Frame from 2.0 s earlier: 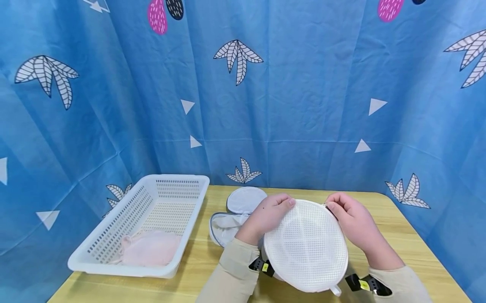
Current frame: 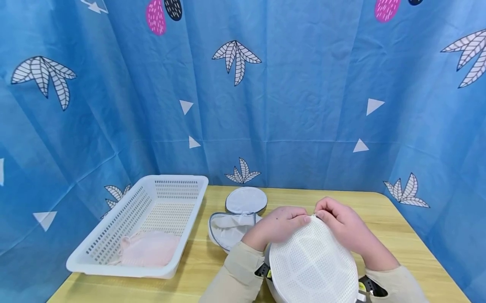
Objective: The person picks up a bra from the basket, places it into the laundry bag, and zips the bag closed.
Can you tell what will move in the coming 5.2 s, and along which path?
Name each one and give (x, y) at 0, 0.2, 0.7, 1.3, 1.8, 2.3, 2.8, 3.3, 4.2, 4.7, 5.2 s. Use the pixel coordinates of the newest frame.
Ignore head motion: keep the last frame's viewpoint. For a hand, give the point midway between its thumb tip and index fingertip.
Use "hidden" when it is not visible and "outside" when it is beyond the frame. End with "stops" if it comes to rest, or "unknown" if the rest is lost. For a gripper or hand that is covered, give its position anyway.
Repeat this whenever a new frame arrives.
large white mesh laundry bag: (313, 261) (311, 259) (305, 253) (318, 256) (315, 259) (314, 262) (310, 260) (305, 256) (321, 255) (318, 261) (317, 262)
left hand: (305, 223) (302, 220) (294, 211) (307, 216) (309, 220) (309, 223) (305, 219) (297, 214) (312, 213) (309, 224) (311, 228)
right hand: (315, 213) (317, 212) (321, 208) (324, 207) (316, 212) (314, 214) (313, 214) (316, 212) (325, 206) (317, 213) (314, 215)

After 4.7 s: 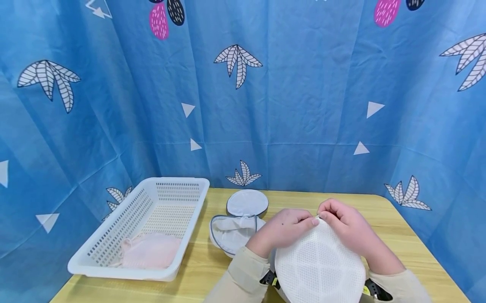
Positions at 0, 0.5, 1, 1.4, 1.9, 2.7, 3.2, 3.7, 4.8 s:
large white mesh laundry bag: (320, 263) (319, 264) (319, 263) (317, 263) (312, 259) (310, 251) (319, 259) (318, 262) (309, 255)
left hand: (310, 226) (312, 230) (311, 229) (310, 227) (304, 220) (300, 209) (312, 219) (311, 227) (298, 216)
right hand: (318, 215) (315, 217) (315, 219) (316, 217) (320, 214) (326, 206) (325, 211) (318, 214) (327, 211)

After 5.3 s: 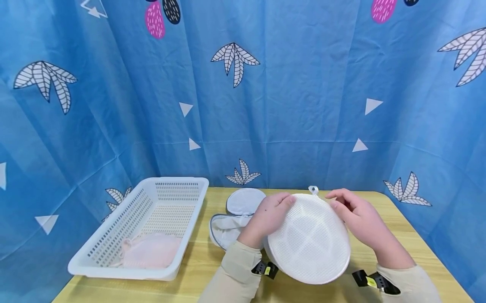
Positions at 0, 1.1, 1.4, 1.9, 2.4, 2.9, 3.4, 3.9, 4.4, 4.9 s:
large white mesh laundry bag: (309, 240) (319, 216) (323, 217) (323, 220) (323, 220) (320, 220) (326, 217) stops
left hand: (293, 201) (290, 191) (297, 198) (301, 205) (298, 202) (293, 200) (273, 191) (209, 191) (171, 228) (166, 251)
right hand: (327, 200) (343, 190) (343, 192) (341, 198) (344, 194) (330, 195) (277, 213) (251, 218) (248, 221) (254, 228)

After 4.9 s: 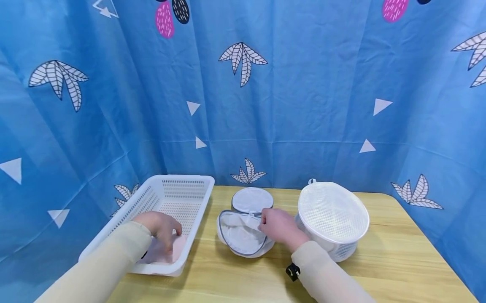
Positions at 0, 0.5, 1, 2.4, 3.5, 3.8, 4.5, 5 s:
small gray-trimmed mesh laundry bag: (245, 226) (247, 225) (247, 225) (245, 229) (250, 244) (251, 243) (255, 238) (256, 238)
pale pink bra: (172, 250) (172, 247) (170, 244) (204, 171) (247, 211) (253, 216) (266, 217) (264, 218)
left hand: (172, 249) (170, 245) (165, 239) (196, 158) (242, 201) (251, 213) (263, 224) (264, 217)
right hand: (259, 227) (264, 225) (264, 225) (262, 207) (263, 208) (263, 208) (268, 204) (268, 204)

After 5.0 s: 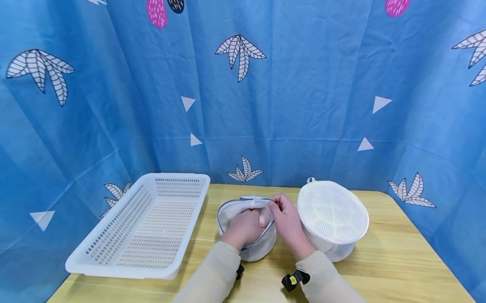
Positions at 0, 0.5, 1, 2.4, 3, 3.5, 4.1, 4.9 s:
small gray-trimmed mesh laundry bag: (254, 239) (251, 239) (249, 236) (252, 234) (256, 235) (255, 235) (257, 233) (258, 228)
pale pink bra: (264, 219) (259, 221) (252, 221) (256, 225) stops
left hand: (262, 217) (257, 217) (245, 209) (223, 199) (239, 195) stops
right hand: (267, 203) (267, 203) (267, 202) (274, 197) (275, 198) (271, 199) (274, 195) (274, 195)

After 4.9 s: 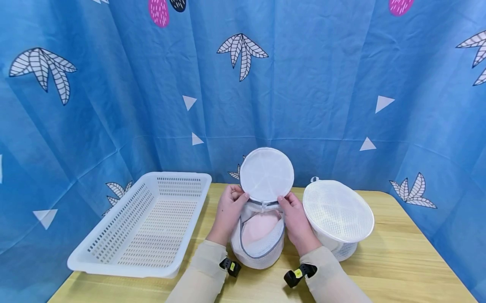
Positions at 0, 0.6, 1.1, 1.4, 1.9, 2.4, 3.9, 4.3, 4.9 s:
left hand: (242, 192) (243, 192) (241, 197) (239, 197) (255, 200) (260, 207) (252, 201) (244, 191) (251, 197)

